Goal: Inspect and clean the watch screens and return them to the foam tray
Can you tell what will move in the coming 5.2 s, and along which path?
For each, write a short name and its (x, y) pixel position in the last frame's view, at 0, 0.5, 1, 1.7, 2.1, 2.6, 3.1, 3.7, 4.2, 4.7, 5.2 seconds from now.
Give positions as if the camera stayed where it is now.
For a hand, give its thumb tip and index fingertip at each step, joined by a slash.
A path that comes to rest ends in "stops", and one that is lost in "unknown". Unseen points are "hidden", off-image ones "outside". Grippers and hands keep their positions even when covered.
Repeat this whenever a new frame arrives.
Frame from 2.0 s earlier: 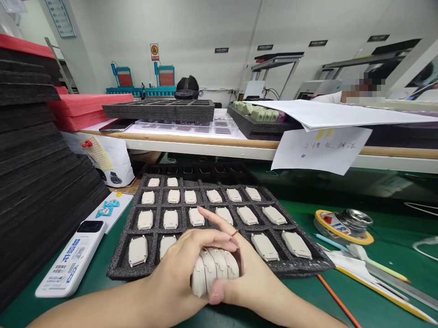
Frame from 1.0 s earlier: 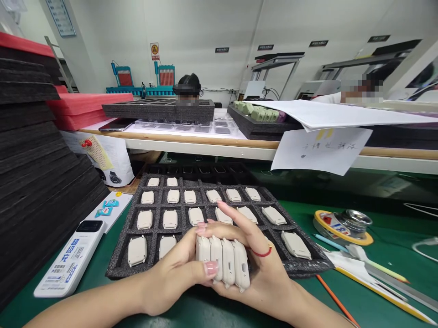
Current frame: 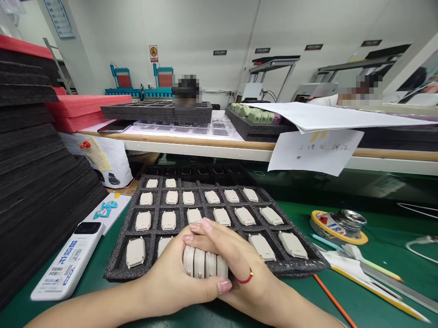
beige smartwatch body: (222, 267) (226, 269) (227, 260) (207, 245) (204, 251) (203, 252) (203, 248) (209, 247) (209, 245) (215, 231) (215, 230)
beige smartwatch body: (211, 265) (214, 269) (216, 262) (195, 248) (189, 251) (188, 253) (191, 255) (190, 251) (193, 250) (194, 237) (200, 245)
beige smartwatch body: (199, 263) (203, 271) (207, 266) (189, 250) (184, 254) (183, 255) (185, 257) (184, 254) (187, 254) (184, 244) (188, 251)
beige smartwatch body: (188, 261) (191, 273) (198, 274) (182, 252) (179, 257) (178, 258) (179, 260) (179, 256) (182, 256) (177, 249) (182, 256)
left hand: (233, 285)/(221, 237) (230, 293)/(223, 247) (227, 289)/(224, 235) (200, 230)/(209, 230) (189, 232)/(208, 230) (186, 230)/(210, 231) (189, 231)/(207, 231) (193, 223)/(207, 229) (196, 226)/(206, 225) (193, 222)/(203, 223) (194, 216)/(208, 236)
right hand: (198, 279)/(203, 227) (251, 229)/(213, 202) (195, 295)/(198, 208) (210, 250)/(217, 254) (208, 276)/(211, 224) (240, 240)/(237, 223) (222, 277)/(203, 270) (203, 270)/(208, 227) (208, 258)/(204, 220) (216, 240)/(207, 216) (207, 249)/(206, 255)

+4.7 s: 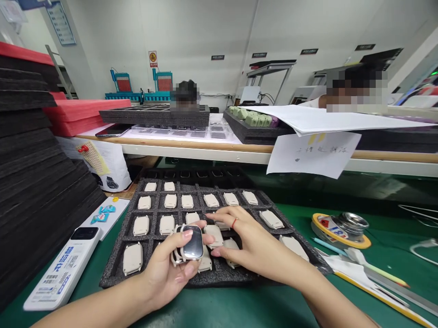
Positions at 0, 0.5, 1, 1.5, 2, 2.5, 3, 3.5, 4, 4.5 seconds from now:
beige smartwatch body: (192, 242) (198, 251) (200, 257) (199, 254) (203, 254) (203, 248) (203, 248) (218, 228) (215, 234) (215, 235)
beige smartwatch body: (181, 251) (185, 258) (186, 259) (184, 258) (188, 257) (186, 253) (187, 253) (188, 242) (190, 253) (198, 251)
beige smartwatch body: (174, 256) (179, 263) (179, 265) (178, 263) (182, 263) (180, 261) (181, 260) (181, 255) (178, 262) (184, 259)
left hand: (191, 227)/(201, 228) (192, 221)/(206, 242) (192, 222)/(212, 243) (190, 223)/(209, 241) (196, 227)/(208, 245) (193, 224)/(207, 237) (197, 227)/(206, 238) (198, 228)/(199, 235) (200, 233)/(203, 247) (194, 221)/(208, 246)
right hand: (215, 245)/(206, 220) (204, 255)/(204, 262) (244, 211)/(246, 204) (218, 275)/(200, 272) (196, 272)/(193, 230) (204, 260)/(196, 224) (204, 263)/(197, 225) (217, 239)/(212, 211) (215, 260)/(215, 223) (200, 257)/(206, 259)

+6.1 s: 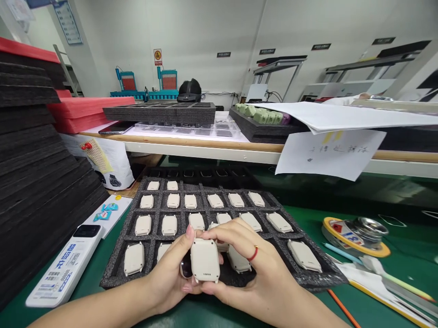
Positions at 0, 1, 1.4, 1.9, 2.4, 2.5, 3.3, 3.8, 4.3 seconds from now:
beige smartwatch body: (223, 244) (223, 244) (223, 244) (223, 244) (223, 244) (223, 244) (223, 244) (211, 246) (186, 184)
beige smartwatch body: (220, 242) (220, 242) (220, 242) (220, 242) (220, 242) (220, 242) (220, 242) (215, 241) (191, 183)
beige smartwatch body: (205, 260) (216, 238) (220, 230) (220, 230) (220, 230) (220, 230) (220, 230) (218, 240) (195, 182)
beige smartwatch body: (186, 266) (199, 264) (201, 258) (201, 254) (199, 253) (198, 253) (224, 227) (222, 238) (198, 182)
left hand: (197, 223)/(213, 249) (199, 227)/(211, 258) (199, 225)/(212, 249) (196, 222)/(217, 248) (193, 221)/(210, 249) (194, 221)/(209, 250) (189, 219)/(194, 241) (200, 237)/(197, 262) (206, 239)/(201, 261)
right hand: (203, 278)/(201, 236) (203, 297)/(207, 271) (213, 251)/(213, 261) (232, 232)/(229, 231) (220, 275)/(201, 271) (212, 277)/(200, 267) (224, 235)/(219, 213) (224, 245)/(210, 236) (187, 185)/(188, 178)

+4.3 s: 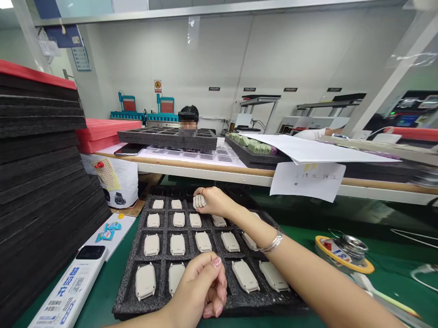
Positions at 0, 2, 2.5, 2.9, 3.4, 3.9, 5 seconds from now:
beige smartwatch body: hidden hidden hidden hidden (225, 246) (250, 284) (250, 293)
beige smartwatch body: hidden hidden hidden hidden (215, 245) (236, 280) (239, 294)
beige smartwatch body: hidden hidden hidden hidden (206, 245) (224, 278) (228, 299)

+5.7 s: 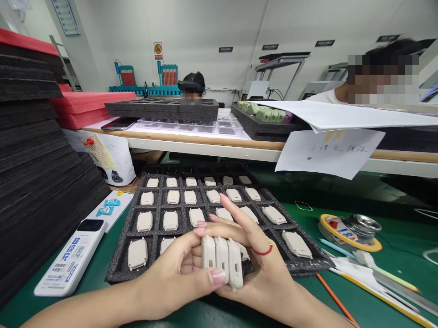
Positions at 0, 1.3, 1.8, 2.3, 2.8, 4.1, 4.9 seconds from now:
beige smartwatch body: (235, 264) (224, 259) (229, 269) (213, 256) (208, 243) (201, 243) (211, 246)
beige smartwatch body: (222, 259) (212, 258) (216, 269) (201, 246) (193, 249) (187, 249) (190, 246)
beige smartwatch body: (209, 254) (199, 261) (204, 272) (190, 245) (185, 253) (179, 253) (181, 249)
left hand: (234, 276)/(230, 238) (234, 284)/(229, 241) (233, 290)/(239, 251) (220, 240)/(221, 232) (201, 220)/(213, 234) (195, 216)/(211, 232) (198, 224)/(205, 233)
right hand: (201, 278)/(218, 205) (221, 317)/(222, 213) (200, 294)/(203, 202) (200, 264)/(194, 218) (221, 225)/(223, 233) (217, 268)/(199, 263) (213, 251)/(207, 221)

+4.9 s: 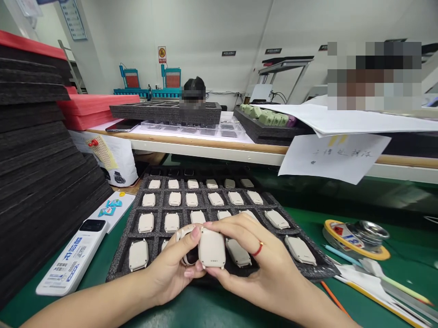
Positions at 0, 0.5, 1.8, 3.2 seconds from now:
beige smartwatch body: (212, 249) (219, 231) stops
beige smartwatch body: (192, 248) (200, 245) (203, 250) (219, 228)
beige smartwatch body: (183, 251) (186, 256) (188, 257) (190, 244)
left hand: (200, 226)/(207, 235) (197, 217)/(211, 238) (199, 219)/(211, 242) (194, 214)/(206, 239)
right hand: (214, 254)/(209, 223) (223, 234)/(216, 215) (218, 266)/(204, 262) (221, 239)/(216, 213)

